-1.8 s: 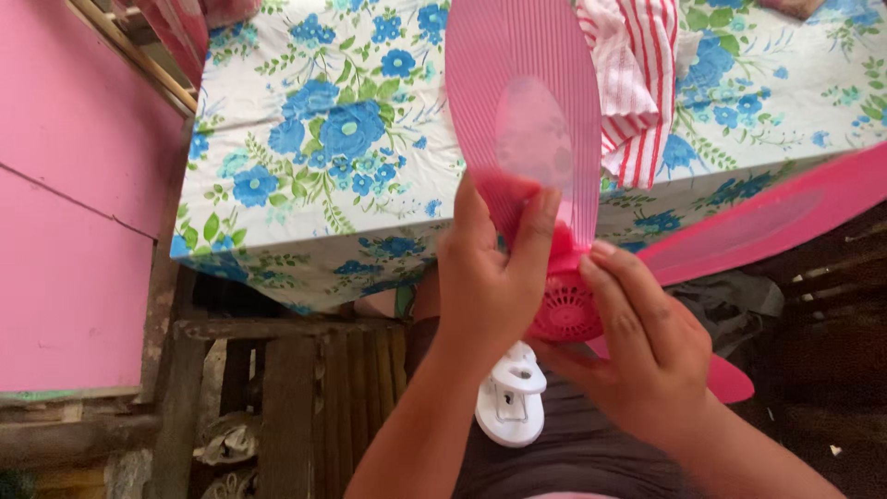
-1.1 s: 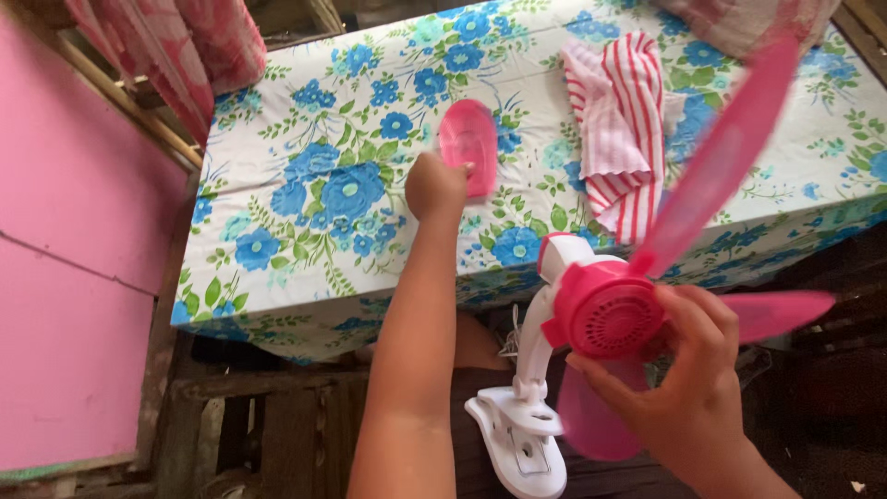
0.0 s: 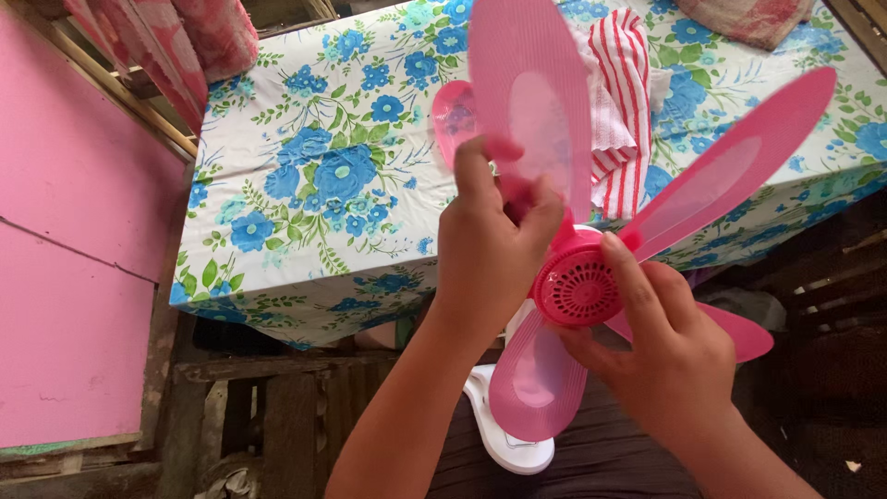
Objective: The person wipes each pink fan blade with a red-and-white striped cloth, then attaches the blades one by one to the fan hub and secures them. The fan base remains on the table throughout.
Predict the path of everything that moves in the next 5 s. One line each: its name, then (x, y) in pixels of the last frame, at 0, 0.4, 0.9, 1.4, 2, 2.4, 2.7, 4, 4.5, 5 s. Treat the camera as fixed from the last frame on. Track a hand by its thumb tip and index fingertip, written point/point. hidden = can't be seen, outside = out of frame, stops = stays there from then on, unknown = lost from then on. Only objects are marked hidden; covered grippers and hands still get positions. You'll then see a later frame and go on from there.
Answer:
pink fan with white clip base: (579, 284) (584, 293) (573, 289) (573, 332) (559, 329) (567, 317) (562, 319) (546, 204) (558, 206) (554, 212)
pink fan blade: (532, 111) (552, 118) (559, 112) (630, 140) (602, 132) (555, 145) (541, 163) (518, 66) (543, 65) (547, 72)
pink fan blade: (455, 122) (455, 122) (455, 122) (455, 122) (455, 122) (455, 122) (455, 122) (461, 115) (436, 121) (429, 151)
left hand: (549, 186)/(512, 158) (557, 199)/(549, 162) (597, 278)/(574, 222) (593, 350)/(578, 268) (558, 382)/(536, 262) (576, 341)/(562, 280) (569, 337)/(560, 282) (466, 131)/(427, 140) (459, 157)/(437, 144) (484, 171)/(462, 150)
right hand: (564, 326)/(610, 239) (553, 323)/(605, 244) (561, 352)/(611, 247) (711, 263)/(669, 221) (590, 192)/(573, 204) (558, 214)/(556, 228) (549, 239)/(535, 234) (527, 262)/(573, 152) (533, 255)/(576, 155) (528, 257)/(570, 163)

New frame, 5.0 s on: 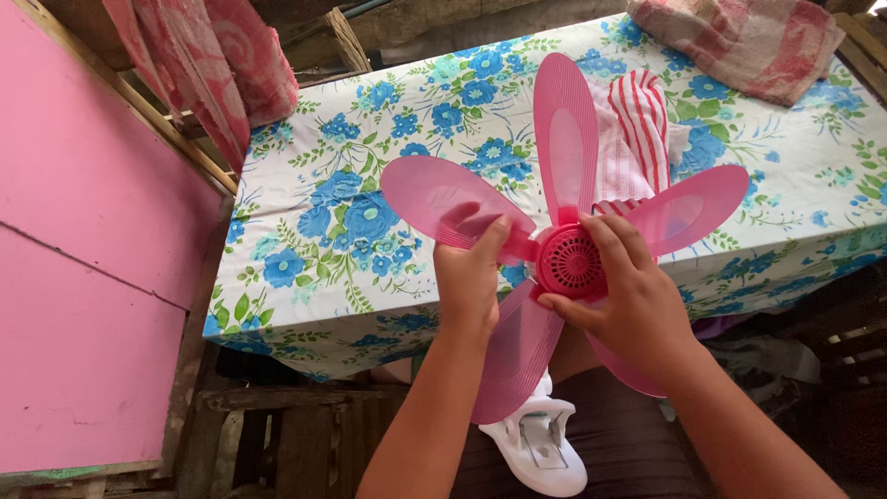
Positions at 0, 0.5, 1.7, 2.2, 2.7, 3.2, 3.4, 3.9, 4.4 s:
pink fan with white clip base: (571, 261) (570, 260) (558, 260) (564, 267) (554, 263) (553, 260) (549, 259) (544, 267) (544, 265)
pink fan blade: (565, 136) (571, 133) (588, 130) (596, 137) (585, 141) (625, 150) (631, 157) (635, 164) (633, 170)
pink fan blade: (455, 205) (453, 202) (450, 204) (458, 212) (451, 197) (479, 166) (481, 153) stops
left hand: (504, 219)/(483, 197) (496, 210)/(497, 202) (506, 217)/(508, 232) (512, 228)/(514, 243) (484, 200)/(485, 209) (426, 241)/(409, 213) (490, 147)/(472, 148) (500, 151)/(515, 153) (497, 136)/(508, 139)
right hand: (545, 303)/(587, 215) (543, 298)/(591, 215) (531, 289)/(572, 217) (530, 292)/(573, 226) (550, 309)/(558, 210) (538, 301)/(556, 213) (526, 298)/(554, 212) (522, 299)/(546, 226) (521, 295)/(548, 220)

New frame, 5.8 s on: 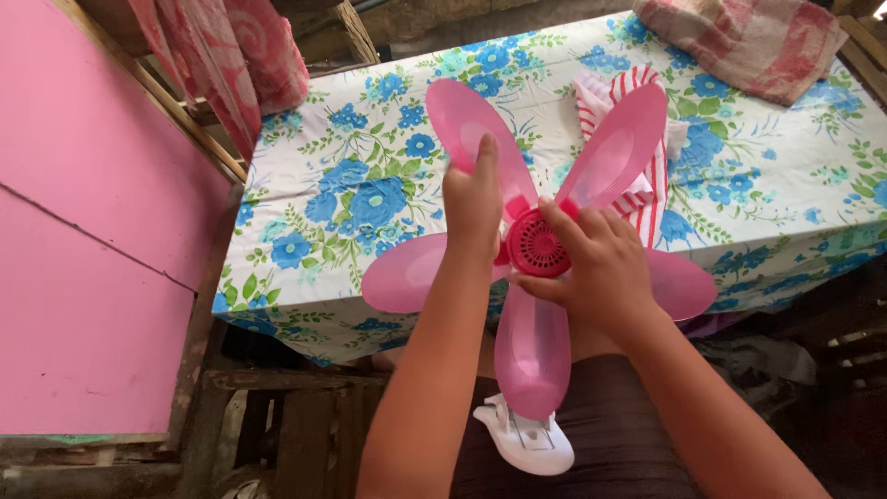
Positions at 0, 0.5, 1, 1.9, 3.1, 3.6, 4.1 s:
pink fan with white clip base: (541, 244) (554, 257) stops
pink fan blade: (617, 148) (632, 148) stops
pink fan blade: (478, 143) (497, 149) stops
left hand: (482, 129)/(476, 142) (575, 273)/(544, 209) (573, 277)/(543, 213) (574, 280)/(541, 216) stops
right hand: (514, 284)/(542, 202) (552, 270)/(558, 207) (548, 271)/(556, 205) stops

